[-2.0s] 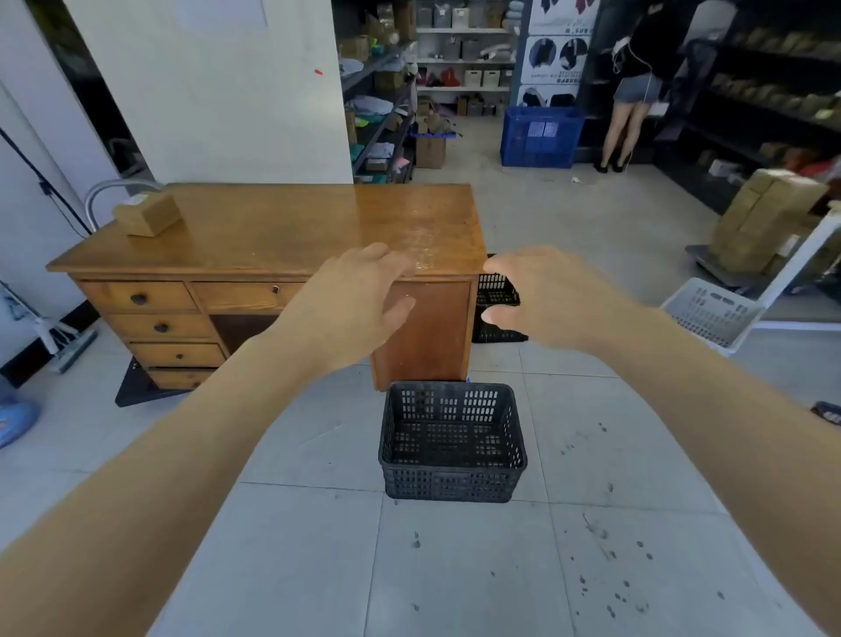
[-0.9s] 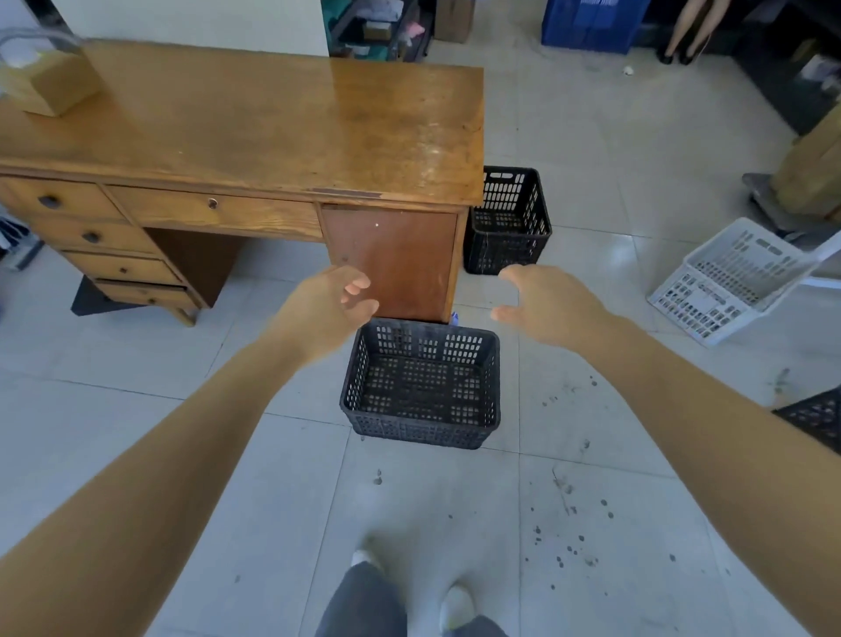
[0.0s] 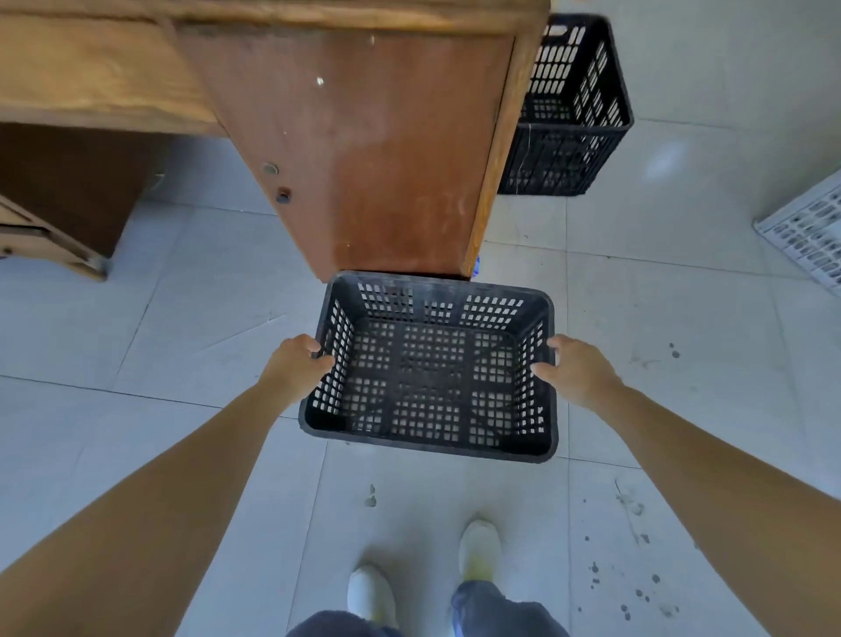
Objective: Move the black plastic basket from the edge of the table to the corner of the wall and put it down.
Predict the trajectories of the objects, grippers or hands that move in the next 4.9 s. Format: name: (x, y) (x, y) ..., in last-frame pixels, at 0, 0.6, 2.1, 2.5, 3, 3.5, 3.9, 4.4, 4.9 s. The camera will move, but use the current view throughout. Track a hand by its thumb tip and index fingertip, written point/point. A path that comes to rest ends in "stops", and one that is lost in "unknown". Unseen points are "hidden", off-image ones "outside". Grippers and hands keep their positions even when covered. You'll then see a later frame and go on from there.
black plastic basket: (430, 368) (430, 368) (74, 442) outside hidden hidden hidden hidden hidden
right hand: (535, 364)/(550, 344) (532, 364)/(541, 369) (366, 23)/(354, 207) unknown

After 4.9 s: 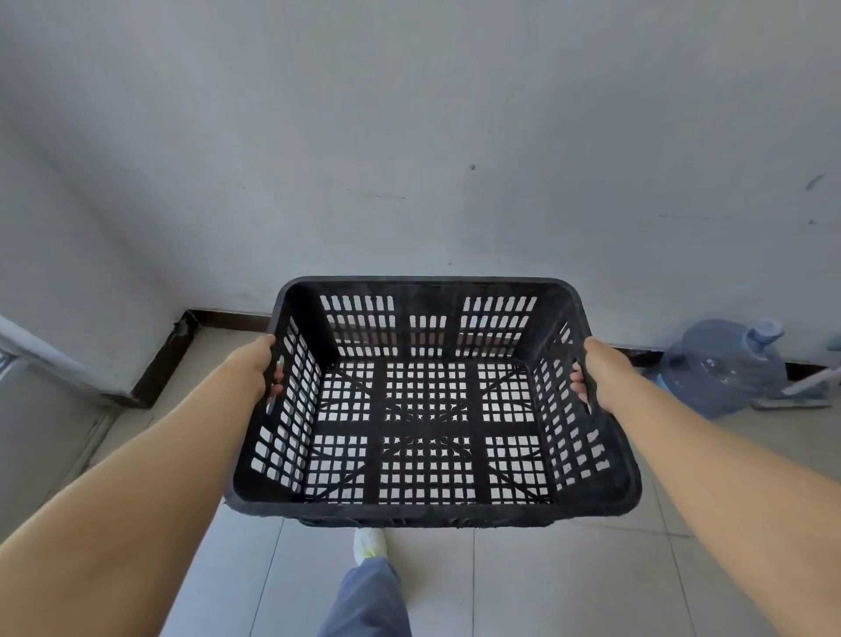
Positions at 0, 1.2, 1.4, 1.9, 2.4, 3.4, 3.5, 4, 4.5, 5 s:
black plastic basket: (431, 402) (413, 370) stops
left hand: (275, 337)/(288, 356) (342, 329)/(348, 340) (345, 331)/(350, 340) (349, 335)/(352, 345) (376, 298)/(374, 301) (532, 93)/(557, 69) (625, 139)/(665, 109) unknown
right hand: (585, 342)/(571, 364) (487, 339)/(479, 353) (483, 343)/(475, 355) (481, 347)/(477, 358) (453, 304)/(456, 309) (592, 120)/(624, 109) (696, 181)/(742, 166) unknown

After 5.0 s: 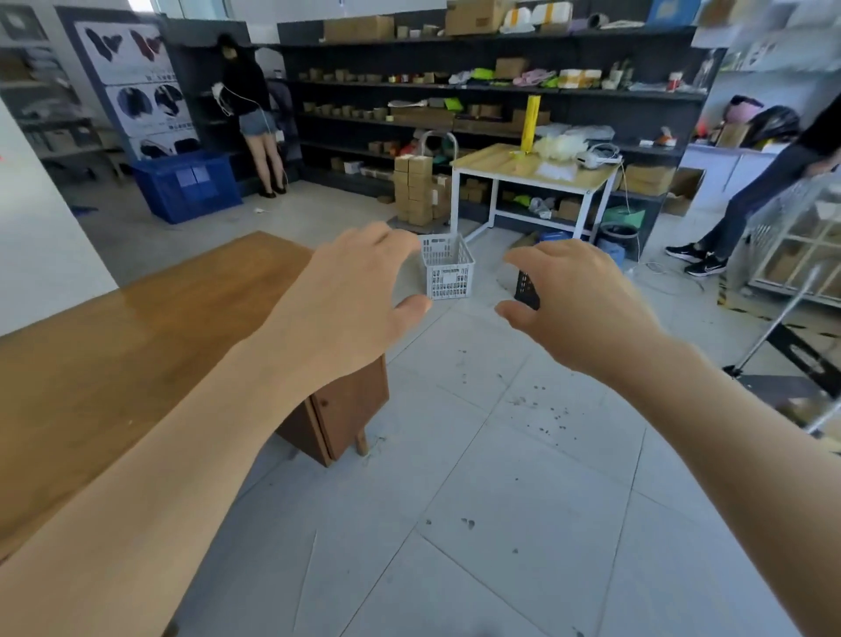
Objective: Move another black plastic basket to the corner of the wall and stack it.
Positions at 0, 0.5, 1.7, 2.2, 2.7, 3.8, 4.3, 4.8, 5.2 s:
left hand: (434, 285)/(427, 230) (469, 190)/(458, 163) (458, 145)/(445, 138) (423, 136)/(411, 131) (396, 130)/(384, 126) (319, 130)/(310, 129) (326, 181)/(325, 188) (329, 252)/(334, 255) (340, 301)/(346, 302)
right hand: (496, 295)/(509, 259) (504, 196)/(509, 181) (463, 148)/(459, 142) (428, 139)/(422, 134) (396, 134)/(386, 130) (304, 136)/(291, 133) (303, 176)/(290, 179) (292, 233)/(283, 240) (289, 280)/(282, 284)

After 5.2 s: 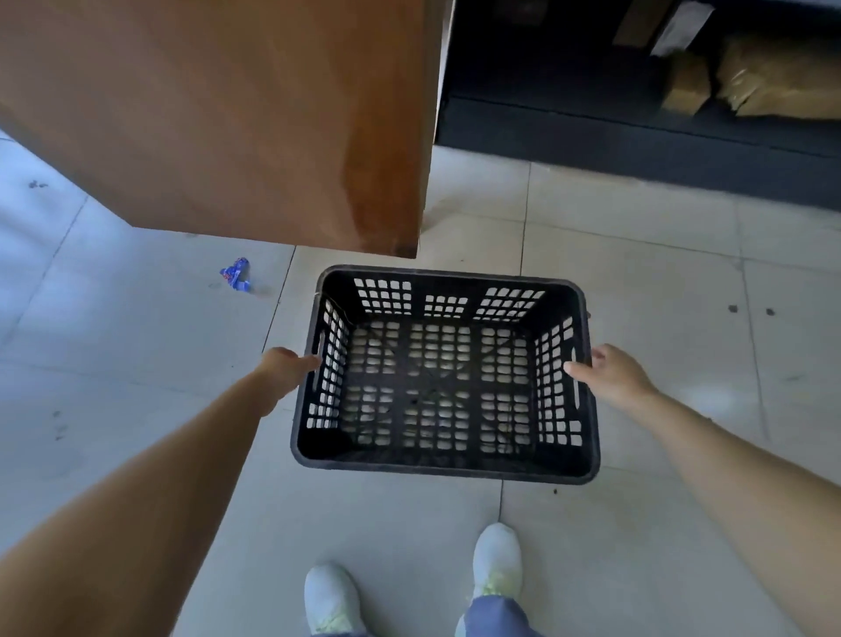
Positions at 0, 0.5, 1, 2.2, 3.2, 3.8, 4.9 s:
black plastic basket: (445, 376) (445, 384) (440, 394) outside outside outside outside
left hand: (319, 359)/(308, 373) (330, 332)/(328, 347) (265, 311)/(279, 349) unknown
right hand: (564, 362)/(586, 356) (570, 350)/(568, 362) (626, 326)/(600, 355) unknown

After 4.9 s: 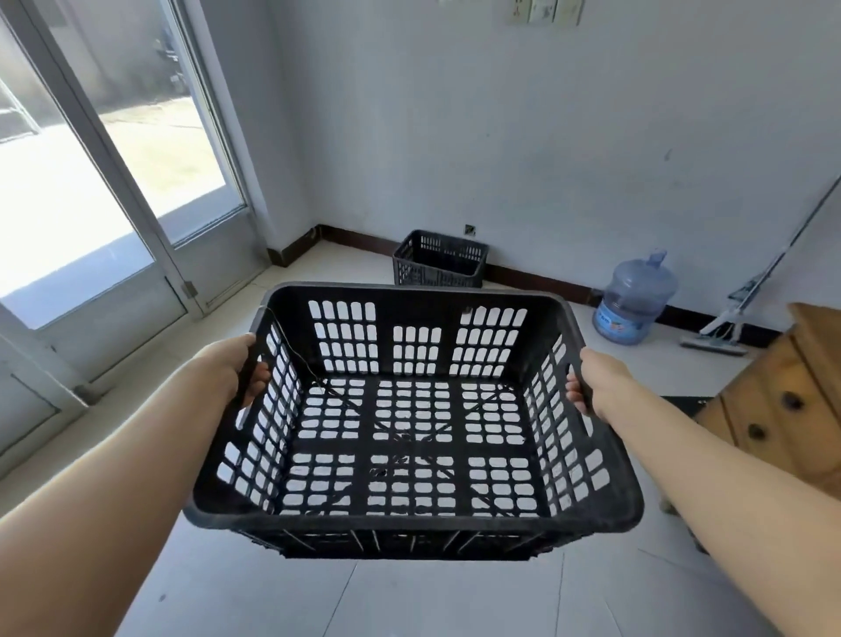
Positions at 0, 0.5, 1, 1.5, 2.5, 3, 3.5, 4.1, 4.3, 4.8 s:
black plastic basket: (414, 422) (429, 308) (423, 247) (435, 206) (445, 216) (446, 241) stops
left hand: (255, 333)/(266, 363) (330, 222)/(337, 234) (343, 171)/(348, 179) (371, 137)/(376, 141) (399, 159)/(401, 163) (407, 187)/(410, 192) (407, 195)/(410, 201) stops
right hand: (581, 354)/(568, 377) (546, 247)/(534, 260) (507, 186)/(498, 196) (504, 155)/(496, 167) (497, 173)/(492, 184) (497, 202)/(493, 212) (494, 209)/(491, 219) stops

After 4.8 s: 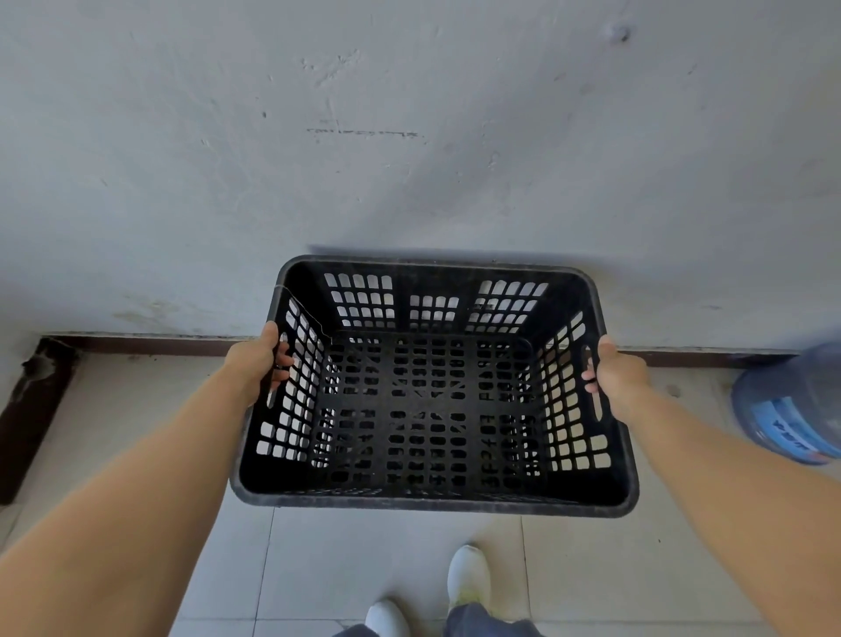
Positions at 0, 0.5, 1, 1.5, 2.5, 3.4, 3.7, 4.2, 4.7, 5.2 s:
left hand: (274, 322)/(290, 349) (309, 303)/(316, 316) unknown
right hand: (610, 339)/(590, 364) (611, 315)/(632, 352) unknown

